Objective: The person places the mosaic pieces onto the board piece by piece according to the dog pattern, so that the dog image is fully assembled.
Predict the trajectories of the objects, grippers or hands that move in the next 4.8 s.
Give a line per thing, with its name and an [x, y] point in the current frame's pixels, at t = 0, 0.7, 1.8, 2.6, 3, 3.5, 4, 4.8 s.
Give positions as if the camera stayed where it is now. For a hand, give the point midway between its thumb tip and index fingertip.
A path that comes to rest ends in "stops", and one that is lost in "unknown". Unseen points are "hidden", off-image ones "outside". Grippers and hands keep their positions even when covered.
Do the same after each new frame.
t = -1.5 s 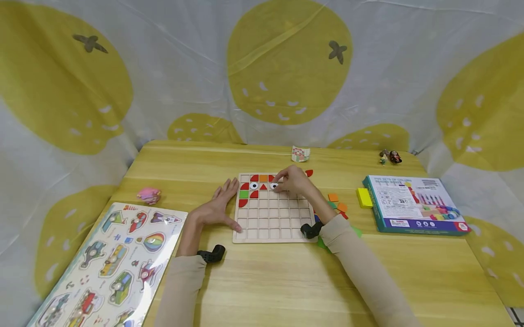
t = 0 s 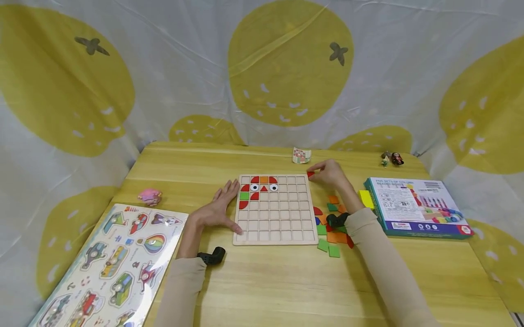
red quarter-circle tile: [310, 174] [319, 178] [281, 187] stops
red quarter-circle tile: [318, 211] [318, 211] [318, 211] [318, 211] [318, 208] [318, 206] [290, 195] [274, 192]
right hand: [304, 176] [313, 179] [278, 189] [327, 207] [313, 207] [313, 207] [284, 197] [265, 193]

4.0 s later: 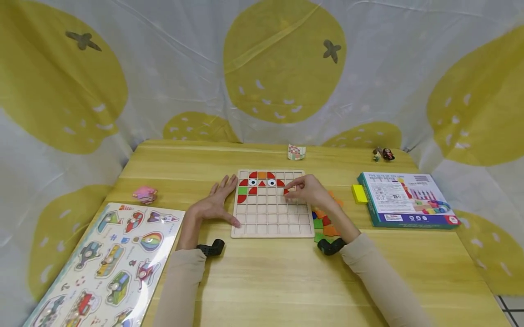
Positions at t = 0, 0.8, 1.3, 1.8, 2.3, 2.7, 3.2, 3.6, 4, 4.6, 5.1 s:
red quarter-circle tile: [287, 192] [270, 189] stops
red quarter-circle tile: [338, 211] [338, 211] [338, 211] [338, 211] [338, 211] [333, 209] [331, 209] [332, 210] [327, 204] [275, 199] [272, 198]
right hand: [281, 193] [261, 190] [265, 191] [310, 193] [335, 211] [331, 211] [327, 211] [327, 206] [322, 206] [269, 201] [265, 200]

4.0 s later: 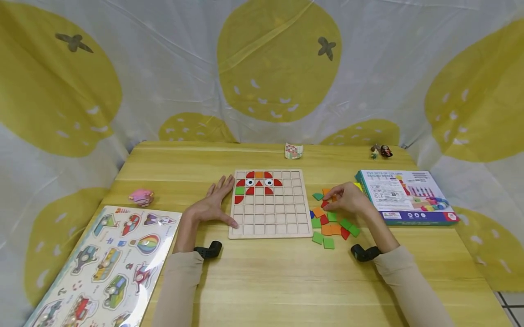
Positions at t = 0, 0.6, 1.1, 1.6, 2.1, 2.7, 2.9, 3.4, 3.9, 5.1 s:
red quarter-circle tile: [325, 203] [272, 199] stops
red quarter-circle tile: [323, 220] [323, 220] [323, 220] [323, 220] [323, 220] [326, 211] [324, 210] [321, 206] [297, 200] [250, 198]
right hand: [320, 205] [267, 202] [263, 200] [268, 195] [321, 214] [326, 213] [325, 213] [319, 210] [293, 203] [247, 199]

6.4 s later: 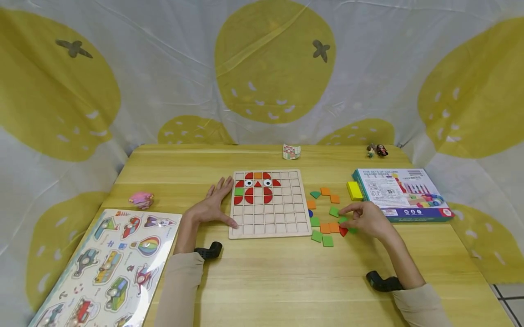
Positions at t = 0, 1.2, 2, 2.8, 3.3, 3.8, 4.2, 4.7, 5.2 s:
green square tile: [334, 212] [312, 201] [277, 191] stops
red quarter-circle tile: [343, 231] [343, 231] [343, 231] [343, 231] [344, 230] [340, 219] [334, 209] [279, 198] [279, 198]
right hand: [336, 221] [309, 204] [272, 191] [318, 211] [338, 229] [337, 221] [329, 212] [277, 201] [276, 199]

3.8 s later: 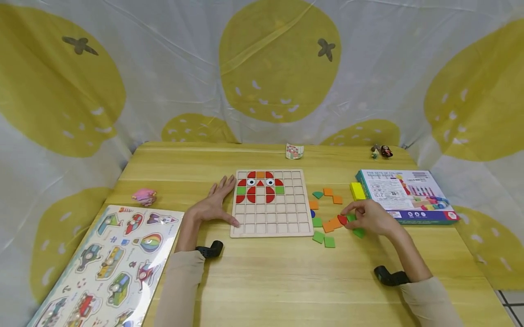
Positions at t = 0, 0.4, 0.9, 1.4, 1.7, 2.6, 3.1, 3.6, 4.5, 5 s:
red quarter-circle tile: [342, 220] [337, 210] [281, 198] stops
orange square tile: [328, 192] [328, 192] [328, 192] [328, 192] [328, 192] [329, 195] [327, 199] [271, 198] [260, 199] [260, 199]
right hand: [340, 222] [332, 213] [279, 200] [278, 199] [302, 196] [323, 197] [324, 200] [269, 199] [302, 193] [316, 220]

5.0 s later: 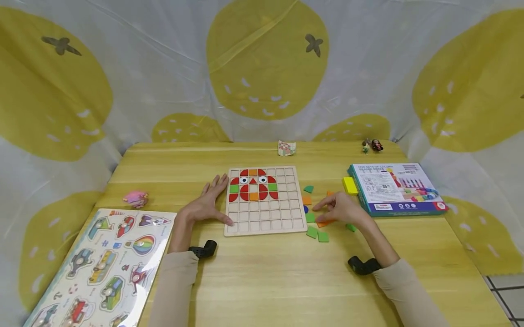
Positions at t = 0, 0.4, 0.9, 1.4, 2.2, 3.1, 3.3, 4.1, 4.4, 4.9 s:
green square tile: [310, 218] [312, 215] [258, 209] [254, 206] stops
green square tile: [312, 233] [312, 233] hidden hidden [312, 233] [314, 218] [284, 216] [254, 216] stops
right hand: [310, 216] [309, 216] [255, 210] [248, 207] [307, 230] [308, 221] [280, 219] [262, 215] [312, 230] [318, 237]

